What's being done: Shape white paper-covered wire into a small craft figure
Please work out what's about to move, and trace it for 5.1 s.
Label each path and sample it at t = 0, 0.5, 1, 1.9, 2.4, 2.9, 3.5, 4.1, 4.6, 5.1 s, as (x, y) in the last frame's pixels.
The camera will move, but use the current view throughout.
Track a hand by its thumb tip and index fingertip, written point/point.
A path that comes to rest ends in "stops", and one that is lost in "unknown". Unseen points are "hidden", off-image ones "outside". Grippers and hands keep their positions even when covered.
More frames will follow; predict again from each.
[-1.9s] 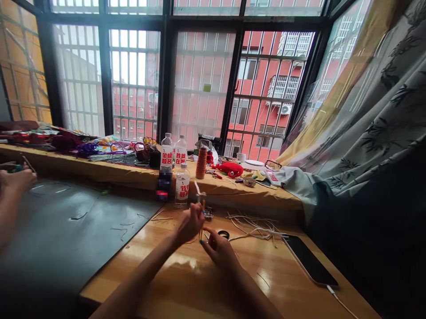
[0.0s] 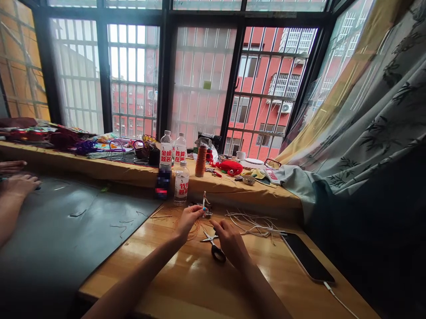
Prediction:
white paper-covered wire piece: (204, 207) (205, 208) (206, 209) (210, 212) (211, 212) (211, 212) (211, 213) (211, 214) (211, 215) (212, 229)
left hand: (208, 210)/(208, 212) (208, 212)/(208, 214) (208, 212)/(210, 215) (211, 215)/(212, 218) (211, 216)/(212, 219) (212, 217)/(212, 220) (211, 217)/(211, 221) (212, 220)/(211, 221) (214, 221)/(210, 226) (214, 230)/(212, 232)
right hand: (219, 231)/(211, 221) (220, 227)/(216, 224) (216, 228)/(213, 225) (214, 230)/(213, 221) (218, 230)/(212, 223) (220, 228)/(214, 222) (218, 229)/(214, 224) (220, 229)/(216, 230) (223, 231)/(217, 231) (216, 232)/(212, 238)

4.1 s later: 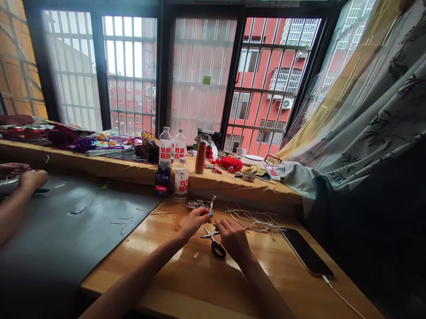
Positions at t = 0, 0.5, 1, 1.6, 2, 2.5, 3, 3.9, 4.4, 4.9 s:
white paper-covered wire piece: (212, 210) (211, 212) (213, 225) (214, 222) (215, 214) stops
left hand: (213, 216)/(212, 218) (215, 217)/(211, 222) (215, 226)/(212, 228) (214, 219)/(213, 224) (212, 216)/(209, 220) (212, 215)/(210, 218) (212, 216)/(212, 215) (211, 214)/(210, 221) (214, 219)/(214, 220) (215, 222)/(214, 224)
right hand: (221, 225)/(217, 226) (224, 227)/(217, 227) (216, 228)/(212, 234) (215, 227)/(218, 235) (212, 223)/(213, 227) (220, 224)/(216, 225) (226, 227)/(215, 218) (221, 229)/(215, 221) (221, 226)/(216, 224) (222, 226)/(217, 225)

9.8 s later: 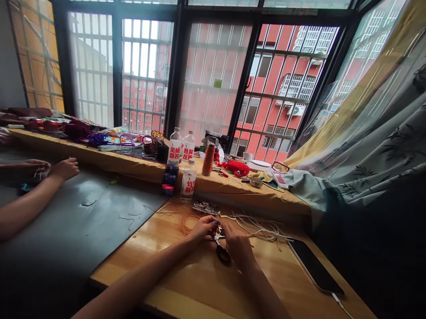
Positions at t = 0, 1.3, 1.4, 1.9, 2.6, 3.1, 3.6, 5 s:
right hand: (230, 235)/(222, 230) (227, 236)/(223, 235) (229, 235)/(224, 233) (230, 235)/(222, 232) (227, 235)/(222, 231) (228, 233)/(222, 228) (228, 233)/(221, 228) (228, 229)/(220, 219)

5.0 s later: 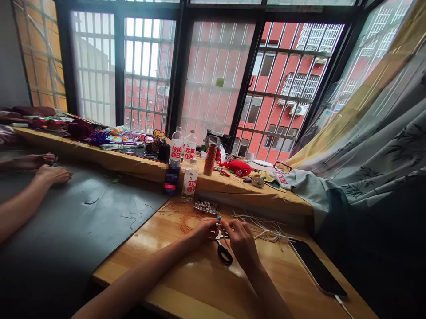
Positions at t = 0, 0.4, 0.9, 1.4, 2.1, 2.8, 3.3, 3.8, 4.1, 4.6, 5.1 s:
white paper-covered wire piece: (220, 222) (219, 221) (219, 222) (218, 221) (219, 222) (219, 223) (223, 221) (221, 221) (222, 218) (214, 205) (233, 220)
left hand: (221, 221)/(221, 227) (220, 218)/(218, 226) (220, 217)/(216, 224) (218, 216)/(217, 221) (220, 220)/(218, 226) (220, 220)/(217, 226) (220, 216)/(222, 221) (221, 222)/(219, 228) (221, 222)/(217, 227) (216, 210)/(211, 214) (228, 229)/(223, 231)
right hand: (230, 229)/(221, 219) (230, 230)/(223, 221) (232, 229)/(225, 224) (232, 229)/(224, 226) (230, 233)/(223, 232) (227, 231)/(223, 238) (229, 231)/(222, 231) (227, 234)/(221, 234) (230, 234)/(224, 233) (247, 220)/(247, 225) (234, 219)/(228, 228)

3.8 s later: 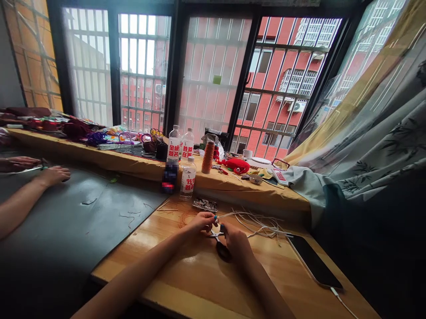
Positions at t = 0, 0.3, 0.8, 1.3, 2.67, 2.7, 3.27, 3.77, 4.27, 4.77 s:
white paper-covered wire piece: (219, 218) (220, 215) (211, 202) (231, 217) (228, 223) (229, 224) (231, 215) (231, 216) (225, 223) (224, 221)
left hand: (218, 219)/(217, 225) (219, 219)/(215, 224) (213, 207)/(209, 212) (226, 226)/(221, 228) (225, 227)/(227, 229) (225, 227)/(227, 230) (223, 224)/(224, 226) (224, 226)/(224, 229) (222, 224)/(221, 228) (224, 225)/(220, 226)
right hand: (225, 231)/(219, 231) (228, 231)/(222, 230) (244, 216)/(245, 222) (231, 215)/(226, 225) (225, 222)/(227, 227) (225, 223)/(227, 227) (234, 216)/(234, 210) (228, 219)/(228, 218) (223, 225)/(224, 228) (222, 224)/(224, 229)

